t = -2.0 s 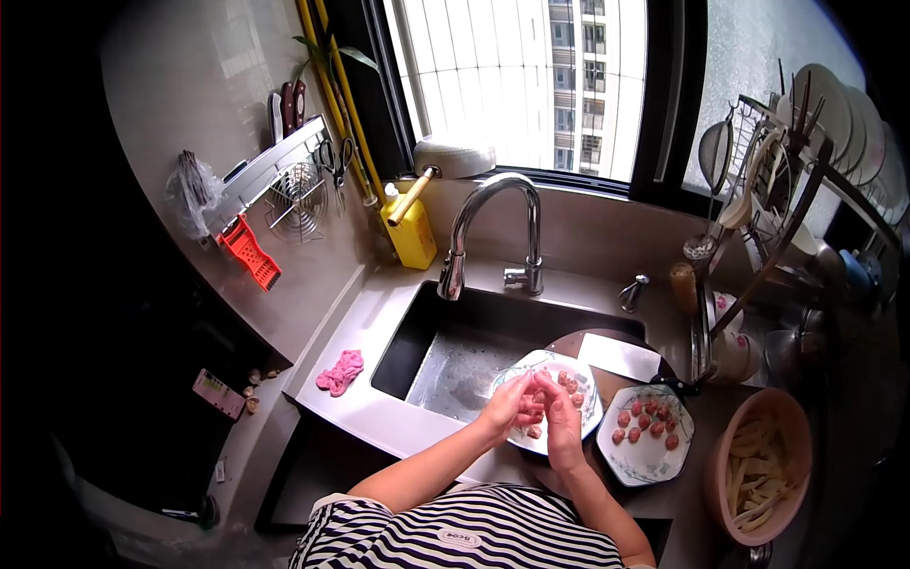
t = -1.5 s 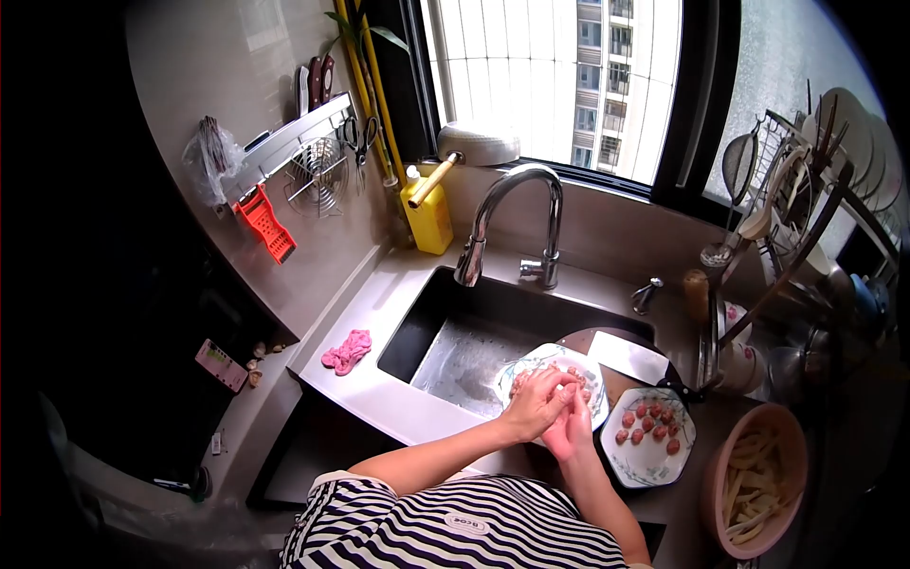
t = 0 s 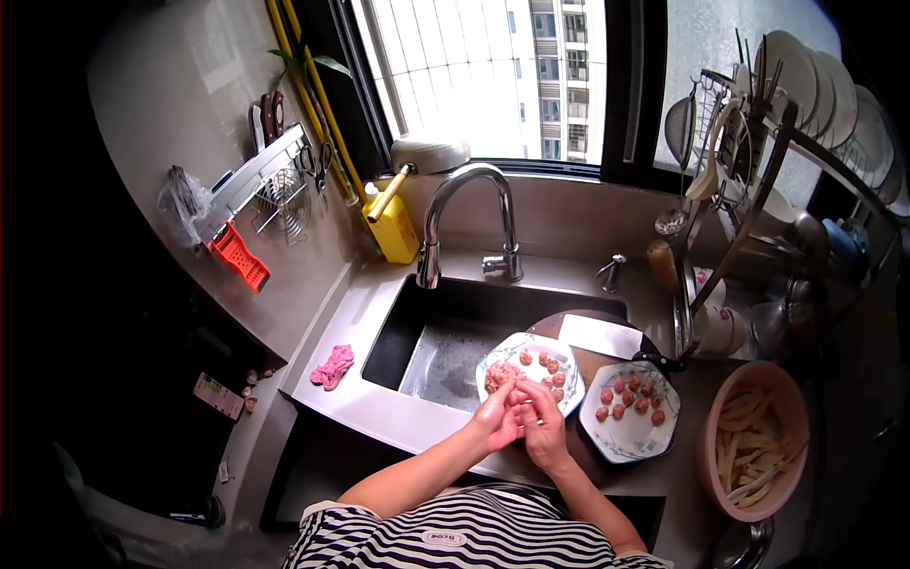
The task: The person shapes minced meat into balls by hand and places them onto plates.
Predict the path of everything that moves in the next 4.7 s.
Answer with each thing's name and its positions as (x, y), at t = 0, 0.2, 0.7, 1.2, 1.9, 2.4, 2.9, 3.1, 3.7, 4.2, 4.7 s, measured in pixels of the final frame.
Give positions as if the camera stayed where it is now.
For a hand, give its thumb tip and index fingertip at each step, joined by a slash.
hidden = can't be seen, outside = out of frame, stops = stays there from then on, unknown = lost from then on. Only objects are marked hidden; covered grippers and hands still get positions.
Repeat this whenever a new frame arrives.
minced meat ball: (518, 400) (512, 407) (511, 399) (490, 377) (506, 380) (517, 394) (502, 382) (496, 377) (502, 373) (499, 376) (497, 379)
left hand: (511, 379)/(532, 388) (504, 388)/(515, 400) (491, 373)/(506, 372) (482, 369)/(476, 393) (493, 369)/(514, 374) (510, 375)/(517, 398) (496, 349)/(514, 359) (492, 349)/(483, 371) (504, 361)/(512, 375) (494, 359)/(514, 369) (472, 346)/(476, 379)
right hand: (524, 405)/(521, 387) (519, 404)/(518, 385) (537, 384)/(512, 382) (511, 380)/(497, 375) (533, 380)/(518, 371) (541, 381)/(517, 380) (505, 364)/(499, 350) (513, 364)/(502, 358) (518, 358)/(501, 364) (479, 371)/(491, 376) (507, 364)/(496, 361)

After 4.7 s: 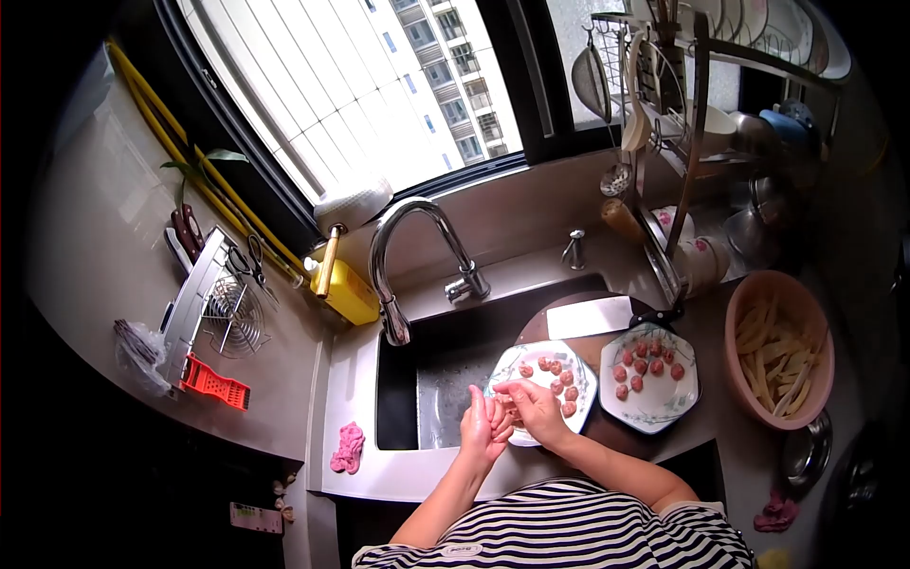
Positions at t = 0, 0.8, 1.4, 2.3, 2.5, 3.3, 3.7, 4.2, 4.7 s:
left hand: (468, 386)/(486, 416) (494, 385)/(519, 395) (537, 400)/(531, 394) (531, 393)/(536, 391) (494, 380)/(514, 379) (474, 448)/(474, 427) (479, 371)/(479, 344) (489, 374)/(494, 405) (547, 407)/(537, 372)
right hand: (510, 391)/(497, 392) (633, 429)/(610, 404) (537, 375)/(512, 381) (549, 366)/(521, 375) (563, 356)/(554, 376) (554, 372)/(527, 387) (587, 339)/(582, 374) (522, 428)/(510, 406) (560, 364)/(541, 372)

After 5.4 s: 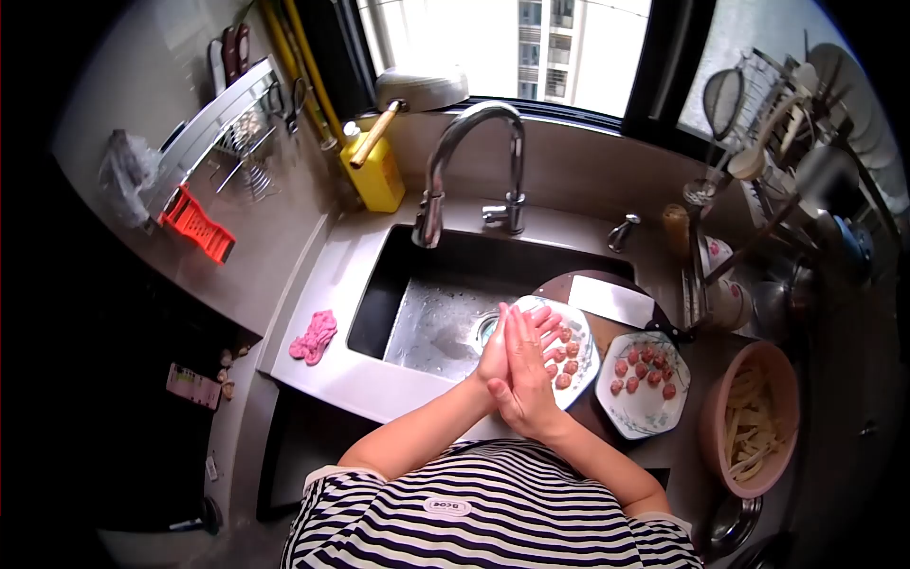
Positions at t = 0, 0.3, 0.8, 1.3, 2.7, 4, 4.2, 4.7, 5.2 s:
minced meat ball: hidden hidden hidden hidden (536, 347) (659, 398) (653, 391) stops
left hand: (507, 307)/(550, 308) (494, 314)/(554, 315) (483, 307)/(534, 312) (491, 315)/(539, 310) (509, 321)/(535, 347) (522, 338)/(535, 344) (513, 338)/(524, 345) (498, 332)/(509, 337) (485, 333)/(495, 337)
right hand: (494, 372)/(514, 313) (511, 349)/(531, 294) (473, 411)/(481, 337) (470, 370)/(487, 300) (573, 329)/(540, 322) (648, 400)/(659, 386) stops

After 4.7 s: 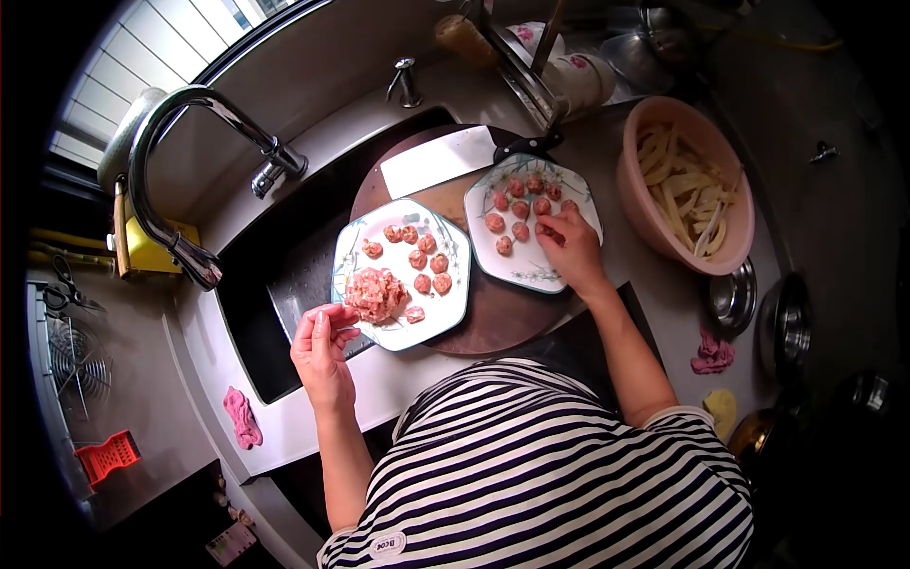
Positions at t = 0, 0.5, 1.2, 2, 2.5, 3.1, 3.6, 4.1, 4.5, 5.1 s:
minced meat ball: hidden hidden hidden hidden hidden (370, 294) (383, 285) (384, 288) (368, 295) (341, 308)
left hand: (321, 314)/(336, 307) (315, 322)/(329, 314) (381, 319)/(343, 285) (379, 311)/(346, 285) (379, 311)/(344, 286) (380, 314)/(346, 288) (376, 313)/(344, 286) (347, 308)/(333, 291) (304, 297)/(332, 289) (308, 288)/(333, 284)
right hand: (542, 236)/(542, 220) (544, 237)/(543, 219) (385, 303)/(370, 270) (383, 296)/(373, 281) (391, 294)/(385, 277) (372, 294)/(370, 283) (384, 290)/(379, 274) (383, 293)/(384, 283) (363, 334)/(332, 329) (360, 306)/(340, 303)

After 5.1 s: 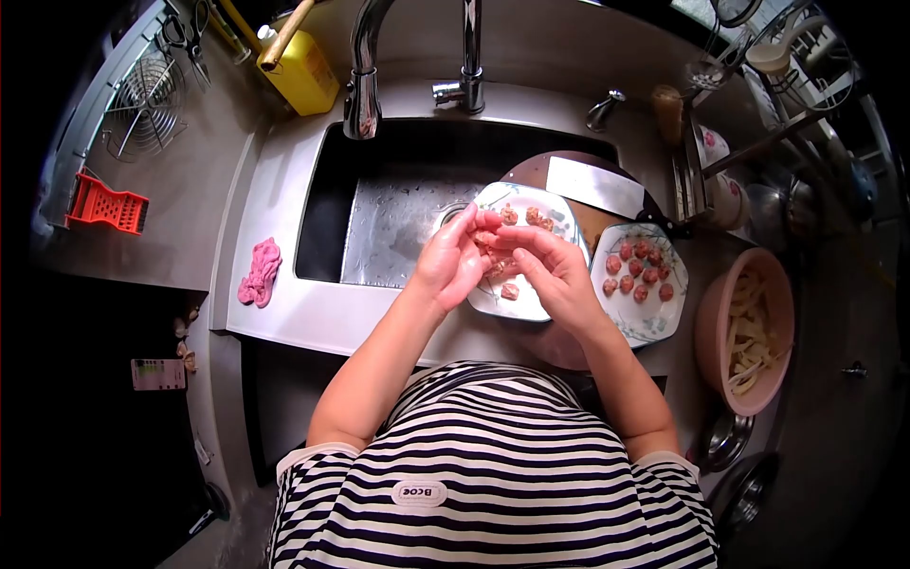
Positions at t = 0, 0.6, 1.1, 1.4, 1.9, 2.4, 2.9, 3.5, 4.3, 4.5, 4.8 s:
minced meat ball: (491, 242) (497, 236) (520, 234) (516, 245) hidden hidden hidden hidden hidden hidden (487, 254)
left hand: (467, 206)/(493, 219) (465, 204)/(517, 213) (510, 237)/(478, 203) (505, 245)/(465, 204) (431, 197)/(477, 177) (420, 198)/(439, 260) (469, 230)/(519, 232) (453, 221)/(484, 230) (458, 227)/(489, 238) (445, 223)/(460, 250) (379, 204)/(406, 229)
right hand: (517, 253)/(499, 238) (504, 243)/(505, 212) (538, 203)/(501, 205) (539, 213)/(505, 217) (443, 237)/(459, 178) (494, 242)/(497, 193) (533, 208)/(499, 230) (459, 285)/(480, 275) (495, 264)/(499, 267) (486, 269)/(485, 259) (503, 236)/(471, 249)

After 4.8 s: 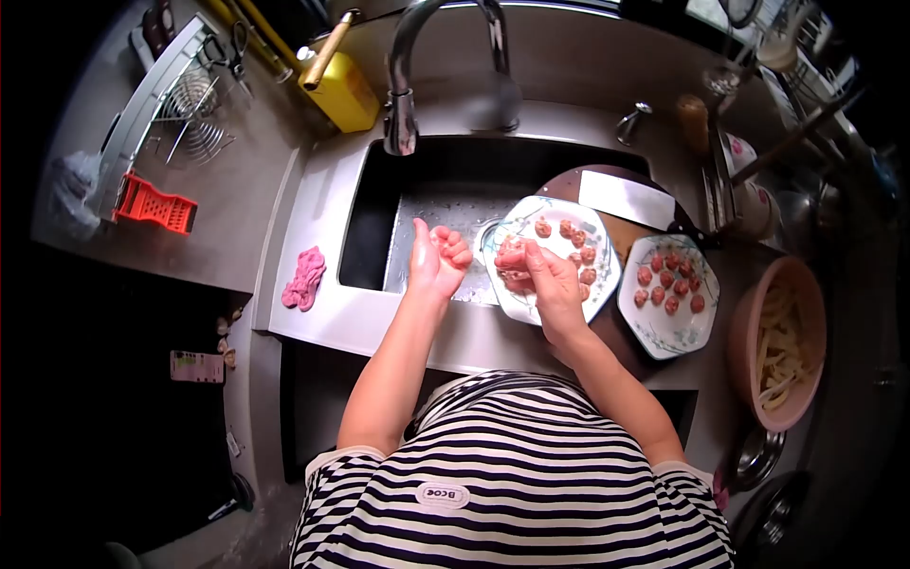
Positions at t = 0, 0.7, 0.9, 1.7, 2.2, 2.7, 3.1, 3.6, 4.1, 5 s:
minced meat ball: (518, 262) (541, 268) hidden hidden hidden hidden hidden hidden hidden (524, 273)
left hand: (418, 216)/(443, 239) (475, 238)/(506, 249) (487, 242)/(515, 253) (495, 237)/(530, 261) (560, 288)/(544, 284) (500, 245)/(530, 262) (505, 242)/(518, 282) (484, 224)/(511, 249) (508, 227)/(510, 282) (504, 229)/(521, 265)
right hand: (532, 245)/(503, 257) (550, 236)/(537, 273) (496, 286)/(494, 279) (518, 318)/(510, 257) (562, 245)/(521, 248) (536, 310)/(529, 261) (573, 247)/(535, 240) (678, 261)/(642, 241) (577, 271)/(568, 252) (532, 292)/(534, 257)

